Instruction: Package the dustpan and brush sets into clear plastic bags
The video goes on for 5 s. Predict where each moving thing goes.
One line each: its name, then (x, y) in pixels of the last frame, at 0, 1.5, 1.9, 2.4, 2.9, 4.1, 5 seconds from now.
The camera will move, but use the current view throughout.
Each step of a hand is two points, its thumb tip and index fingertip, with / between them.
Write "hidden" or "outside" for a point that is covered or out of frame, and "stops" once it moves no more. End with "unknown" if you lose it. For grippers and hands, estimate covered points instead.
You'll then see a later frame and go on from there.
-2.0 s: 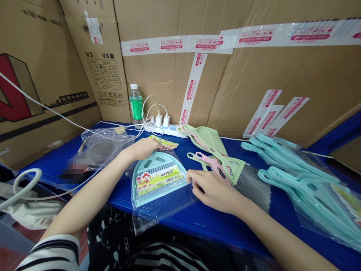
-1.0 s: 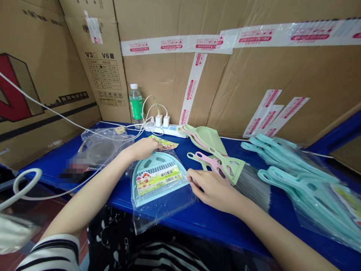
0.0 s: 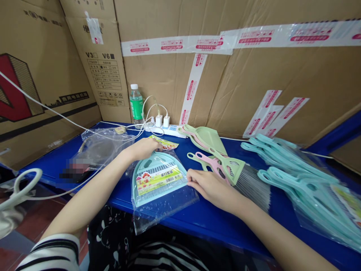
left hand: (153, 151)/(159, 156) (152, 151)/(159, 156) (151, 151)/(159, 156) (153, 150)/(160, 155) (153, 150)/(159, 156) (153, 151)/(159, 156) (152, 142)/(146, 147)
right hand: (189, 182)/(191, 186) (188, 182)/(189, 186) (189, 181)/(190, 187) (188, 184)/(189, 189) (188, 186)/(189, 188) (188, 185)/(191, 190) (193, 189)/(186, 187)

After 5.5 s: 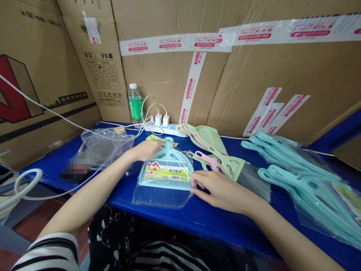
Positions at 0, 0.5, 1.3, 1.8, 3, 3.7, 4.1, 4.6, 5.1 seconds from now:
left hand: (161, 147)/(162, 150) (174, 177)/(171, 174) (157, 188)/(161, 192) (144, 196)/(161, 192) (152, 201)/(159, 192) (152, 188)/(152, 188) (155, 191)/(157, 195) (158, 186)/(157, 191) (159, 183)/(158, 187)
right hand: (193, 188)/(196, 191) (195, 179)/(199, 186) (197, 183)/(203, 191) (214, 191)/(206, 194) (189, 196)/(192, 194) (186, 186)/(187, 191) (186, 185)/(188, 193) (186, 186)/(190, 194) (186, 180)/(187, 188)

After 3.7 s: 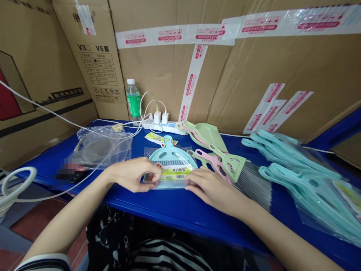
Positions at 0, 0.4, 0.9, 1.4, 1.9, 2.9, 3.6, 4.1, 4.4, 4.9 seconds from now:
left hand: (152, 189)/(151, 189) (154, 191)/(156, 195) (158, 186)/(157, 191) (158, 182)/(157, 187) (158, 184)/(155, 186) (159, 172)/(161, 170) (157, 172)/(160, 177) (156, 171)/(163, 173) (151, 169)/(162, 172) (147, 169)/(169, 174)
right hand: (186, 185)/(188, 191) (186, 184)/(189, 192) (186, 185)/(190, 194) (186, 180)/(188, 187) (186, 179)/(188, 186) (190, 174)/(186, 176) (191, 174)/(183, 175) (197, 174)/(183, 175) (199, 175)/(184, 177) (196, 176)/(179, 176)

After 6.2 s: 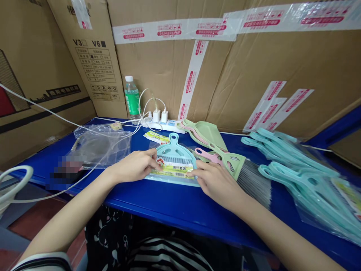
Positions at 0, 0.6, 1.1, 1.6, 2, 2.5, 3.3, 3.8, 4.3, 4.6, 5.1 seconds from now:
left hand: (147, 166)/(162, 173) (146, 165)/(159, 173) (147, 163)/(157, 172) (154, 170)/(155, 173) (154, 168)/(155, 172) (151, 166)/(154, 172) (150, 167)/(172, 171) (148, 164)/(164, 171) (145, 161)/(154, 170) (147, 164)/(152, 171) (153, 166)/(153, 168)
right hand: (201, 175)/(189, 179) (200, 175)/(197, 179) (198, 174)/(199, 177) (200, 172)/(195, 173) (201, 170)/(196, 172) (201, 171)/(193, 172) (196, 177)/(179, 174) (202, 172)/(195, 178) (203, 171)/(198, 178) (201, 173)/(198, 179) (195, 171)/(192, 175)

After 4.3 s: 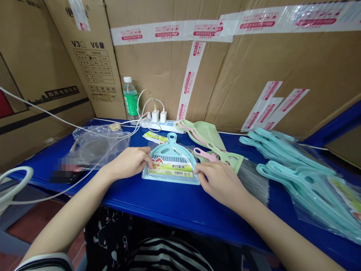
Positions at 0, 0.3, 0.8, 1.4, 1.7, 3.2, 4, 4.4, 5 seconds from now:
left hand: (143, 161)/(153, 171) (146, 164)/(151, 172) (152, 166)/(152, 169) (150, 170)/(171, 170) (149, 170)/(168, 171) (142, 166)/(158, 171) (145, 165)/(152, 171) (153, 165)/(151, 167) (146, 158)/(146, 159)
right hand: (202, 171)/(197, 178) (200, 173)/(197, 179) (194, 171)/(191, 175) (195, 175)/(175, 173) (194, 176)/(178, 173) (202, 173)/(195, 178) (196, 172)/(195, 178) (196, 173)/(194, 177) (193, 174)/(191, 180)

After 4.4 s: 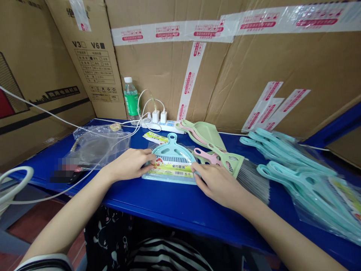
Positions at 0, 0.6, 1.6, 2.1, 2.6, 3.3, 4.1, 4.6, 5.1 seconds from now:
light blue dustpan and brush set in clear bag: (171, 163) (170, 162) (169, 165) (181, 153) (191, 166) (190, 160) (278, 158) (312, 175) (347, 192)
left hand: (153, 165)/(152, 168) (146, 158)/(146, 159) (141, 157)/(144, 157) (151, 147)/(156, 145) (158, 157)/(163, 154) (172, 180)/(169, 181) (164, 171)/(171, 174) (163, 172)/(170, 172) (168, 175)/(169, 176)
right hand: (196, 173)/(195, 177) (194, 175)/(192, 181) (186, 179)/(186, 151) (208, 156)/(201, 139) (219, 148)/(211, 138) (188, 211)/(185, 174) (319, 208)/(301, 176) unknown

